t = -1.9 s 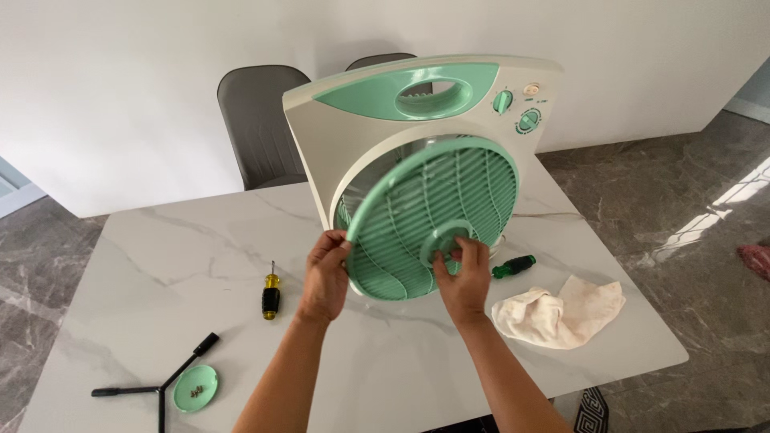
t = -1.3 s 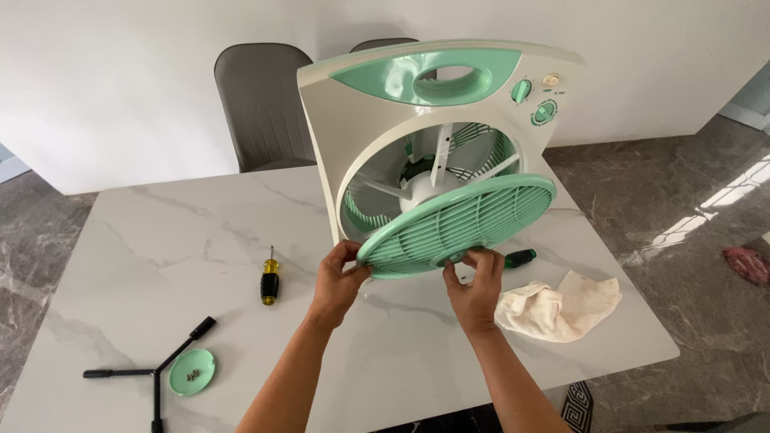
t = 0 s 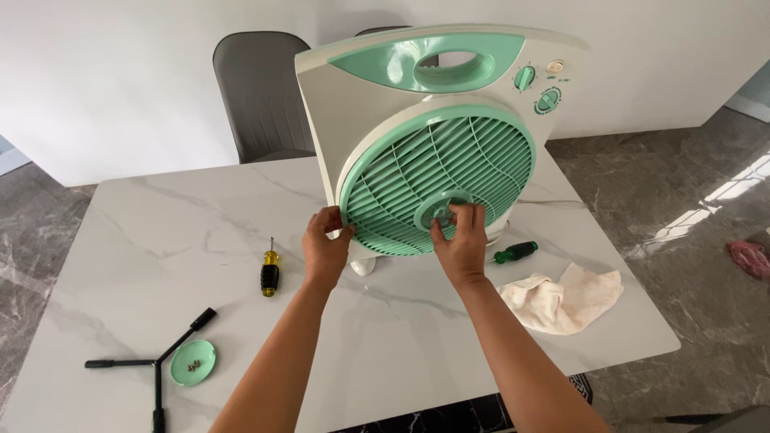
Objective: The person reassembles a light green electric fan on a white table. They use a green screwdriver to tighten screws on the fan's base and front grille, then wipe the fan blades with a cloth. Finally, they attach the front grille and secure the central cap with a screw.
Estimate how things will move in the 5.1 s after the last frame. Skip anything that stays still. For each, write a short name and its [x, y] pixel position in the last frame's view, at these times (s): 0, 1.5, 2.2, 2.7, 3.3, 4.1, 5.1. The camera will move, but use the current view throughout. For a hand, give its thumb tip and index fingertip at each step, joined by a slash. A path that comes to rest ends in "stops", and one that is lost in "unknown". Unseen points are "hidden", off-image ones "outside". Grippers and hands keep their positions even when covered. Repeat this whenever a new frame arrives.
white and green box fan body: [433, 162] [433, 162] [433, 162] [436, 160] [440, 162] [448, 163] [406, 229]
round green fan grille: [439, 186] [434, 184] [437, 186] [437, 192] [439, 196] [446, 198] [410, 228]
left hand: [350, 228]/[346, 214] [350, 226]/[330, 210] [353, 227]/[320, 200] [357, 225]/[328, 187] [364, 230]/[341, 192] [366, 227]/[345, 191] [320, 223]/[322, 234]
right hand: [435, 223]/[449, 207] [429, 222]/[445, 206] [436, 224]/[447, 207] [523, 190]/[553, 176] [533, 180]/[522, 167] [534, 182]/[526, 166] [486, 186]/[496, 234]

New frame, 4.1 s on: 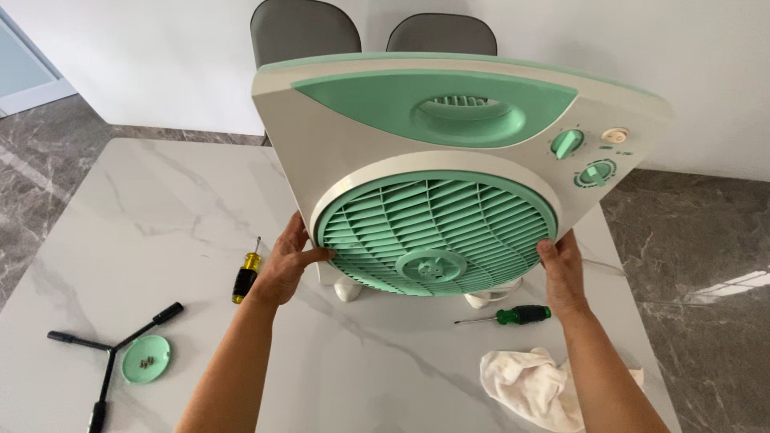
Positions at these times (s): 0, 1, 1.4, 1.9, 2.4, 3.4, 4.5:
white and green box fan body: [438, 202] [376, 266] [377, 287] [373, 291] [368, 283] stops
round green fan grille: [436, 236] [391, 260] [390, 282] [384, 286] [385, 288] [374, 287] [373, 282]
left hand: [331, 259]/[321, 209] [283, 244]/[290, 251] [289, 267]/[291, 278] [286, 274]/[288, 285] [294, 278]/[274, 256] [368, 290]/[368, 261] [361, 285]/[365, 259]
right hand: [541, 243]/[543, 212] [486, 231]/[490, 283] [474, 250]/[482, 300] [465, 247]/[474, 295] [462, 252]/[491, 259] [388, 286]/[381, 263] [384, 288]/[379, 264]

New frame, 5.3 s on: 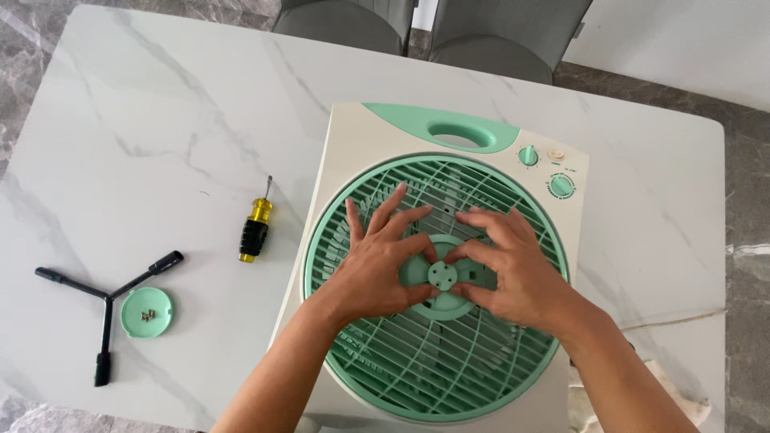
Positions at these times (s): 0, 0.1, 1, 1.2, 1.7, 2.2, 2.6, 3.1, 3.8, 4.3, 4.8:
small green cap holding screws: [146, 312] [146, 312] [146, 312] [146, 312] [171, 295] [231, 281] [251, 278] [235, 288] stops
small metal screw: hidden hidden hidden hidden hidden hidden hidden hidden [454, 252] [447, 260] [439, 263]
left hand: [431, 301]/[429, 269] [432, 300]/[429, 269] [354, 282]/[355, 268] [258, 281]/[256, 269] [186, 314]/[169, 292] [225, 285]/[222, 269] [241, 273]/[245, 267] [236, 259]/[240, 253] [446, 244]/[447, 243] [430, 303]/[428, 260] [432, 301]/[430, 259]
right hand: [455, 296]/[451, 263] [455, 296]/[452, 264] [364, 282]/[355, 257] [256, 289]/[254, 277] [161, 307]/[165, 303] [215, 279]/[217, 276] [233, 281]/[237, 277] [273, 280]/[276, 268] [459, 264]/[456, 252] [453, 263]/[447, 252] [450, 268]/[444, 258]

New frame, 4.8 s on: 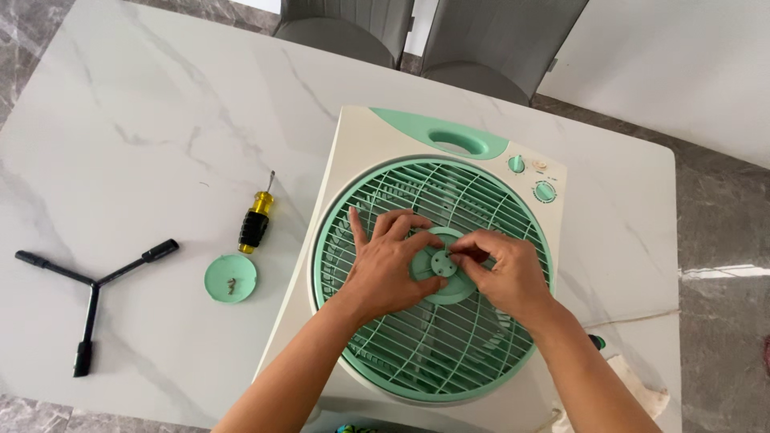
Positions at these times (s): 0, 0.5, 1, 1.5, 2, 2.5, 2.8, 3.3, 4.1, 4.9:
green and black screwdriver: [596, 343] [596, 343] [596, 343] [596, 343] [596, 343] [559, 336] [553, 343] [678, 263] [521, 255] [513, 267]
left hand: [441, 290]/[438, 251] [441, 290]/[439, 252] [442, 290]/[440, 251] [442, 290]/[440, 252] [496, 283]/[499, 253] [606, 330]/[610, 324] [602, 329]/[605, 324] [494, 259]/[498, 242] [437, 273]/[435, 256] [439, 274]/[436, 254]
right hand: [457, 260]/[452, 250] [458, 260]/[451, 249] [456, 263]/[451, 251] [459, 263]/[452, 253] [533, 257]/[532, 244] [581, 311]/[607, 324] [564, 321]/[572, 333] [681, 236]/[717, 220] [517, 204]/[549, 171] [491, 238]/[516, 204]

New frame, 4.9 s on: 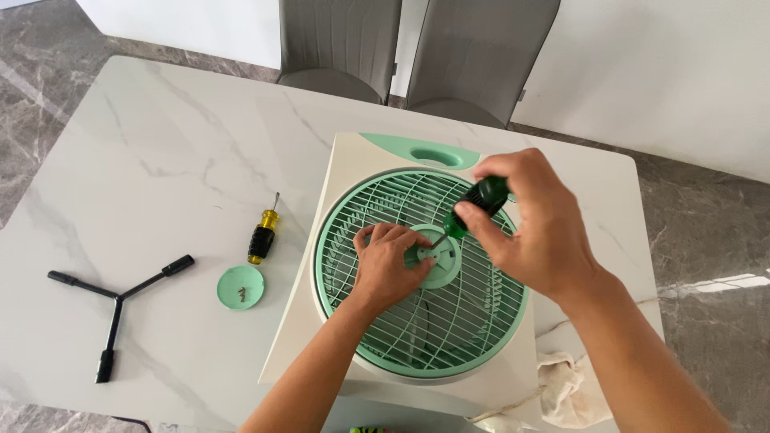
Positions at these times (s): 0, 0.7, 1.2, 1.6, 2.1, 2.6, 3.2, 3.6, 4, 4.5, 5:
green and black screwdriver: [470, 210] [462, 198] [466, 202] [464, 202] [463, 204] [466, 204] [465, 211] [467, 207] [460, 200] stops
right hand: [461, 207]/[477, 176] [475, 182]/[474, 134] [475, 190]/[476, 143] [474, 191]/[473, 145] [457, 193]/[465, 157] [460, 180]/[473, 148] [447, 179]/[464, 161] [453, 174]/[455, 148] [458, 181]/[458, 144] [446, 181]/[449, 149] [444, 183]/[458, 157]

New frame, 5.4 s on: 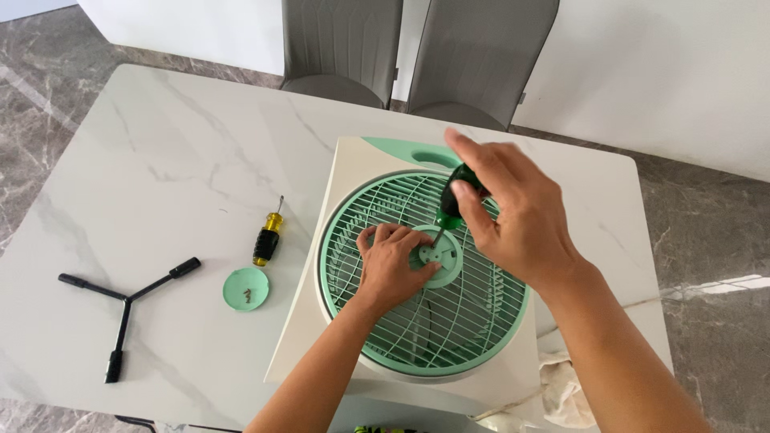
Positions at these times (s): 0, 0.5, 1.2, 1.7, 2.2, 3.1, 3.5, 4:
right hand: [453, 187]/[456, 148] [449, 188]/[463, 157] [444, 196]/[449, 154] [444, 198]/[465, 170] [464, 207]/[452, 147] [435, 209]/[453, 179] [437, 189]/[486, 193] [444, 215]/[458, 188]

